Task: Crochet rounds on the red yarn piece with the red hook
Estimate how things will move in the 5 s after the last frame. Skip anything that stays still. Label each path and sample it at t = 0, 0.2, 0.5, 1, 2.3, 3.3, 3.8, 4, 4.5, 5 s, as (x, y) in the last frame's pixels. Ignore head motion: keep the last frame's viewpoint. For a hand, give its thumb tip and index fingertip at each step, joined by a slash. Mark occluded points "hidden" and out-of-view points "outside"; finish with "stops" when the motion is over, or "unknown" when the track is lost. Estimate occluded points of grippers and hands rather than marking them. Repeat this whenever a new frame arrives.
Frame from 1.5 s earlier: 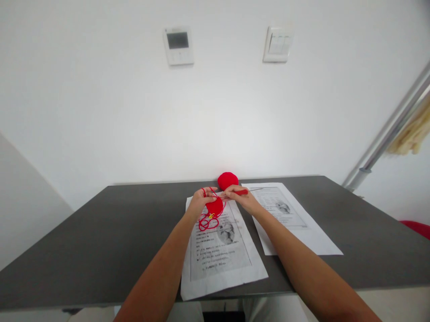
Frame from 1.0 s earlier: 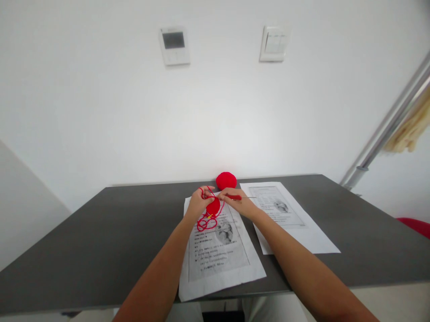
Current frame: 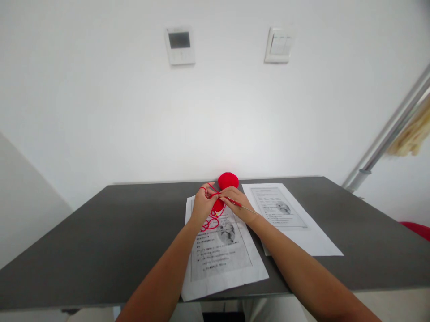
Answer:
red-handled crochet hook: (234, 203) (236, 202) (234, 208) (231, 208) (245, 188) stops
right hand: (222, 198)/(218, 199) (222, 199)/(218, 199) (221, 200)/(215, 199) (220, 201)/(217, 201) (231, 189)/(232, 194) (231, 191)/(231, 192) (228, 194)/(229, 195) (233, 189)/(232, 193) (232, 188)/(231, 193) (228, 187)/(226, 189)

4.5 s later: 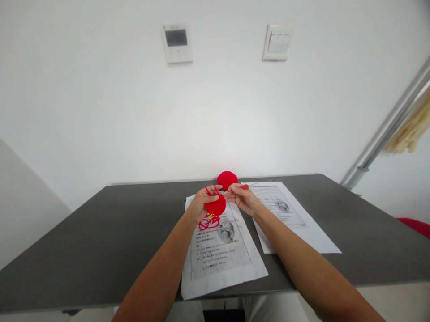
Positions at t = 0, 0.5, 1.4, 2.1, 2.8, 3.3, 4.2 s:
red crocheted piece: (216, 205) (213, 201) (215, 198) (219, 205) (215, 206) (214, 202) (228, 190)
red-handled crochet hook: (243, 187) (242, 188) (240, 188) (238, 189) (236, 198) (236, 194) (247, 185)
left hand: (220, 198)/(220, 188) (217, 195)/(216, 191) (220, 196)/(217, 191) (222, 199)/(221, 193) (219, 202)/(221, 193) (217, 197)/(219, 192) (200, 178)/(212, 185)
right hand: (231, 187)/(230, 192) (227, 186)/(225, 188) (224, 189)/(224, 190) (226, 188)/(224, 189) (221, 198)/(220, 197) (222, 192)/(218, 192) (234, 182)/(232, 185)

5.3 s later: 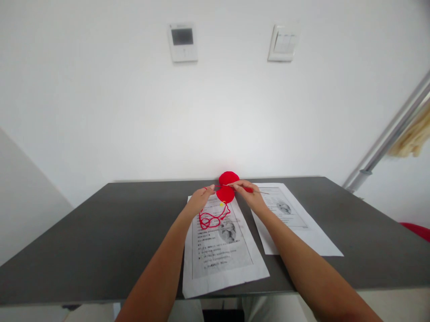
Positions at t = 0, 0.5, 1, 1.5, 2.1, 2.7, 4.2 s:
red crocheted piece: (226, 194) (217, 203) (216, 201) (214, 199) (217, 205) (215, 203) (208, 205)
red-handled crochet hook: (247, 189) (239, 195) (238, 199) (237, 202) (235, 198) (231, 209) (234, 201)
left hand: (217, 186)/(218, 192) (220, 195)/(214, 180) (218, 193)/(213, 183) (216, 192)/(211, 183) (219, 197)/(212, 181) (219, 194)/(215, 185) (214, 199)/(214, 179)
right hand: (234, 185)/(230, 187) (224, 193)/(221, 194) (224, 193)/(218, 192) (223, 195)/(216, 194) (223, 195)/(218, 197) (220, 201)/(216, 201) (220, 201)/(216, 197)

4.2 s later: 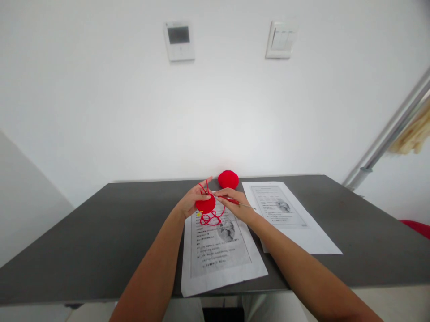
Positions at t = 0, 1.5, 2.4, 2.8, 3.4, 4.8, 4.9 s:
red crocheted piece: (206, 204) (196, 205) (202, 207) (206, 206) (209, 206) stops
red-handled crochet hook: (232, 200) (236, 195) (239, 191) (235, 197) (236, 196) (242, 195) (241, 195)
left hand: (212, 198)/(212, 178) (204, 200)/(215, 186) (209, 200)/(214, 186) (213, 199)/(214, 178) (215, 200)/(215, 180) (215, 199)/(215, 185) (215, 199)/(215, 185)
right hand: (218, 200)/(214, 196) (220, 196)/(219, 198) (223, 191)/(221, 194) (219, 198)/(217, 197) (220, 196)/(219, 197) (225, 197)/(223, 200) (225, 197)/(223, 200)

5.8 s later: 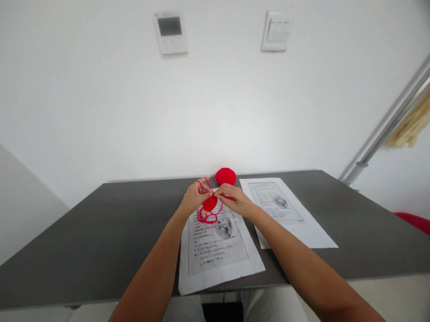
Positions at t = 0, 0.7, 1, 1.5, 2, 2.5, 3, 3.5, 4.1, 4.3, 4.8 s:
red-handled crochet hook: (230, 198) (229, 204) (226, 206) (227, 199) (230, 194) (230, 194) (234, 187) (232, 190) (228, 194) (229, 197) (227, 204)
right hand: (217, 196)/(214, 199) (216, 197)/(212, 196) (215, 197)/(211, 198) (216, 196)/(212, 198) (217, 193)/(215, 197) (217, 196)/(216, 197) (220, 188)/(218, 190) (215, 191)/(213, 191) (215, 193)/(211, 195) stops

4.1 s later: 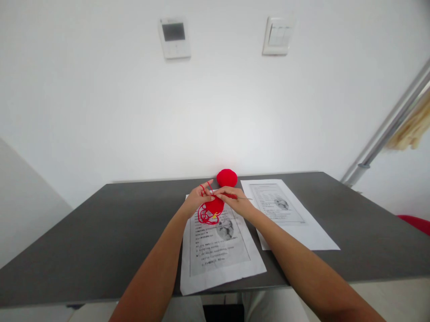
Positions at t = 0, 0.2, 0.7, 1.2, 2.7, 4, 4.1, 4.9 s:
red crocheted piece: (214, 205) (216, 201) (213, 199) (209, 202) (194, 204) (200, 203) (201, 203) (208, 204)
red-handled crochet hook: (230, 195) (231, 198) (229, 205) (233, 197) (229, 201) (235, 189) (235, 190) (233, 196)
left hand: (216, 198)/(214, 181) (218, 193)/(211, 178) (216, 190)/(214, 181) (211, 197)/(215, 183) (203, 197)/(212, 185) (208, 198)/(212, 188) (209, 197)/(212, 187) (216, 197)/(215, 182)

